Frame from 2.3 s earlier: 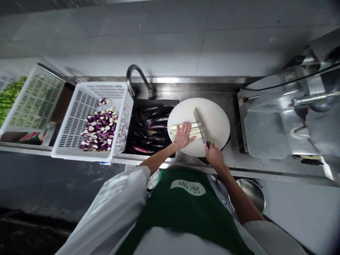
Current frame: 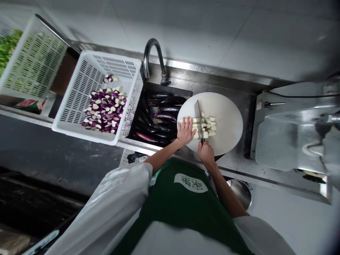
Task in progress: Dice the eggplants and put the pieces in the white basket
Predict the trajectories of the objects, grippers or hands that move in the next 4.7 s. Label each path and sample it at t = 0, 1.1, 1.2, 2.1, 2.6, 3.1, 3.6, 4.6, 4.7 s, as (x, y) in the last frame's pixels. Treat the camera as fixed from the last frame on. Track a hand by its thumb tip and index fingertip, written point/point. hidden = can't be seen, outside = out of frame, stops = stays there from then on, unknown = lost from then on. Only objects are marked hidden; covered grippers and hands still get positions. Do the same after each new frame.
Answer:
steel cleaver with black handle: (199, 121) (199, 120) (199, 119) (190, 123) (193, 121) (206, 122) (154, 120) (231, 156) (228, 152)
left hand: (196, 129)/(193, 118) (190, 126)/(185, 116) (188, 126)/(183, 116) (184, 127)/(181, 117) (188, 127)/(186, 118) (181, 124)/(178, 112) (148, 115)/(147, 106) (204, 142)/(205, 123) (207, 143)/(208, 123)
right hand: (201, 143)/(204, 145) (201, 143)/(204, 146) (201, 144)/(204, 147) (193, 147)/(197, 149) (197, 141)/(199, 144) (221, 146)/(225, 145) (174, 130)/(174, 127) (227, 174)/(224, 178) (223, 170)/(220, 174)

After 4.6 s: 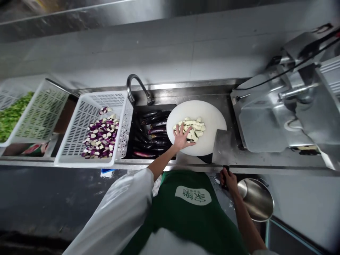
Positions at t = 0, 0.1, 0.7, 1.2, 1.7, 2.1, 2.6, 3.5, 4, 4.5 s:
steel cleaver with black handle: (222, 150) (218, 147) (202, 147) (177, 134) (116, 136) (216, 137) (227, 144) (204, 134) (190, 133) (124, 136)
cut eggplant pieces: (191, 130) (192, 130) (195, 130) (171, 120) (80, 145) hidden hidden hidden hidden hidden
diced eggplant pieces: hidden hidden hidden (192, 124) (192, 124) (192, 124) (197, 123) (202, 117) (187, 115) (100, 136)
left hand: (196, 145)/(191, 127) (198, 144)/(193, 127) (206, 139)/(205, 134) (177, 127)/(176, 122) (89, 137)/(87, 136) (168, 138)/(165, 125) (195, 133)/(194, 117) (207, 127)/(207, 121) (189, 122)/(189, 115) (100, 134)/(100, 133)
right hand: (223, 168)/(223, 174) (218, 165)/(219, 172) (198, 159)/(202, 165) (177, 155)/(184, 161) (131, 154)/(141, 155) (215, 153)/(222, 157) (226, 154)/(230, 159) (202, 143)/(205, 146) (187, 146)/(190, 149) (136, 148)/(140, 150)

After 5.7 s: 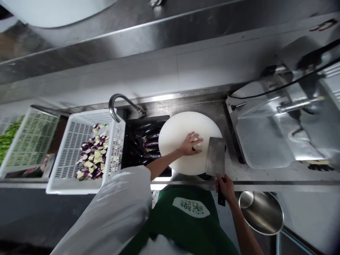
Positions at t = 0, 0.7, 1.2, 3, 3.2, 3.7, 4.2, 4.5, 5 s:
steel cleaver with black handle: (216, 159) (197, 153) (173, 156) (196, 172) (197, 172) (202, 159) (207, 153) stops
small handful of eggplant cubes: (195, 144) (182, 143) (169, 143) hidden hidden hidden hidden hidden hidden
long purple eggplant: hidden hidden hidden hidden (153, 140) (147, 142) (169, 138) (178, 142) (183, 147)
left hand: (201, 152)/(202, 141) (187, 148)/(184, 140) (174, 147)/(173, 141) (156, 146)/(153, 144) (153, 147)/(152, 145) (145, 150)/(142, 140) (177, 150)/(168, 138) (174, 150)/(180, 140) (188, 153)/(188, 143)
right hand: (215, 173)/(219, 180) (198, 168)/(204, 173) (172, 168)/(178, 170) (192, 189)/(196, 200) (193, 189)/(196, 201) (201, 178)/(205, 184) (211, 172)/(212, 174) (212, 174)/(212, 174) (212, 170)/(213, 169)

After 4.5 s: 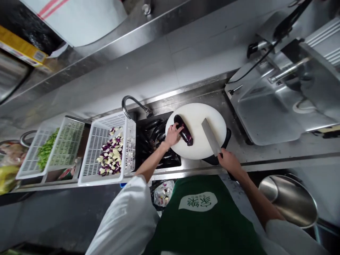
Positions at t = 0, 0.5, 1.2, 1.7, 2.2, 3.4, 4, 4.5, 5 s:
steel cleaver with black handle: (211, 137) (212, 136) (211, 143) (206, 139) (204, 130) (203, 130) (221, 130) (224, 135) (225, 135)
long purple eggplant: (183, 130) (189, 134) (188, 140) (187, 140) (185, 139) (181, 131) (184, 123) (182, 120) (182, 120)
left hand: (181, 137)/(185, 128) (194, 138)/(193, 130) (197, 133)/(192, 132) (199, 130)/(194, 130) (197, 129)/(191, 131) (181, 123)/(179, 118) (175, 132)/(176, 128) (178, 129)/(176, 125) (172, 135)/(170, 126)
right hand: (219, 154)/(220, 155) (219, 151)/(221, 150) (222, 162)/(220, 160) (219, 160)/(216, 157) (217, 147)/(214, 143) (213, 142)/(212, 142) (228, 146)/(230, 148) (230, 151)/(232, 152) (230, 150)/(232, 152)

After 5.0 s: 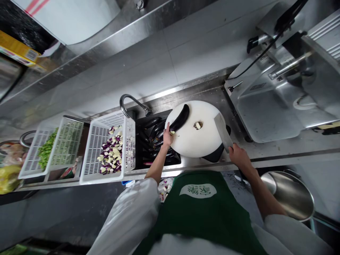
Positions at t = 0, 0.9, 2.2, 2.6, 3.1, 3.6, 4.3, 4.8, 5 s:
steel cleaver with black handle: (223, 132) (224, 133) (222, 133) (224, 132) (223, 132) (222, 131) (209, 140) (199, 134) (197, 132)
long purple eggplant: (181, 118) (179, 119) (179, 119) (179, 119) (178, 120) (194, 128) (190, 135) stops
eggplant stem end: (198, 125) (198, 126) (202, 128) (179, 144) hidden hidden hidden hidden hidden
left hand: (171, 134)/(168, 125) (199, 132)/(203, 131) (206, 127)/(207, 128) (183, 144)/(185, 145) (166, 131)/(168, 128) (189, 137)/(188, 124) (182, 136)/(184, 129) (188, 135)/(188, 133) (188, 133)/(189, 132)
right hand: (229, 148)/(231, 149) (230, 148)/(231, 149) (229, 147)/(231, 148) (230, 147)/(233, 148) (229, 146)/(231, 148) (228, 147)/(230, 148) (222, 153)/(224, 155) (213, 145)/(217, 146) (212, 144)/(216, 145)

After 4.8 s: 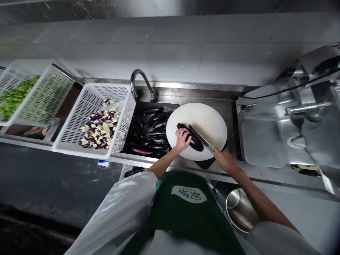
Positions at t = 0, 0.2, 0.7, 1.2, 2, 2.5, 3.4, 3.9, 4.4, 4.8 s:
steel cleaver with black handle: (202, 139) (201, 136) (198, 134) (188, 127) (214, 158) (188, 141) (187, 136) (186, 141) stops
long purple eggplant: (191, 138) (191, 137) (192, 136) (191, 137) (187, 141) (185, 142) stops
left hand: (190, 135)/(190, 134) (190, 134)/(191, 133) (192, 133)/(193, 133) (191, 133)/(193, 133) (181, 144)/(183, 141) (184, 142)/(183, 138) (184, 143)/(183, 139) (183, 145)/(184, 143) stops
right hand: (213, 153)/(215, 155) (213, 152)/(215, 154) (210, 146)/(212, 149) (199, 137)/(201, 140) (227, 176)/(229, 179) (199, 157)/(201, 158) (195, 147)/(197, 149) (196, 157)/(199, 158) (192, 155)/(194, 157) (192, 152)/(194, 154)

